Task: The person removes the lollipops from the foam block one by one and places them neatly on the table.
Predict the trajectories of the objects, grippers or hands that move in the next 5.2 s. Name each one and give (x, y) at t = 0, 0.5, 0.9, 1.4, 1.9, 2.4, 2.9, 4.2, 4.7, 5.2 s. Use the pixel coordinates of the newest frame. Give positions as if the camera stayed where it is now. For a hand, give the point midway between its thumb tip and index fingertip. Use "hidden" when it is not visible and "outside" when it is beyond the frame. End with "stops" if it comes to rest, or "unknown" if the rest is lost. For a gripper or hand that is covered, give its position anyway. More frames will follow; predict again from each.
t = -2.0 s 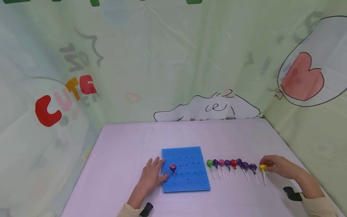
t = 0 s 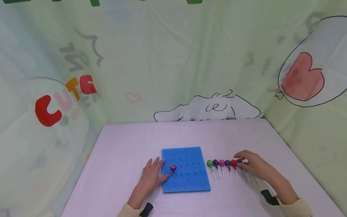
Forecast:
purple lollipop with red-and-white label: (173, 168) (173, 168) (173, 168) (173, 168) (173, 168) (173, 169) (173, 169) (180, 166) (191, 164) (203, 163)
right hand: (243, 162) (222, 166) (210, 167) (193, 167) (182, 167) (180, 168) (180, 168) (187, 164) (198, 163) (210, 161)

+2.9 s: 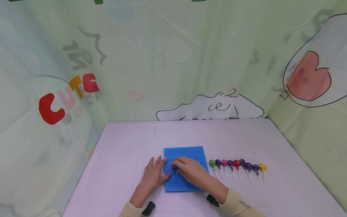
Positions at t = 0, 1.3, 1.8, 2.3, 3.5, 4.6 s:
purple lollipop with red-and-white label: (175, 168) (182, 165) (193, 164) (205, 163) (224, 160) (250, 161)
right hand: (182, 168) (189, 164) (200, 163) (213, 161) (232, 158) (257, 160)

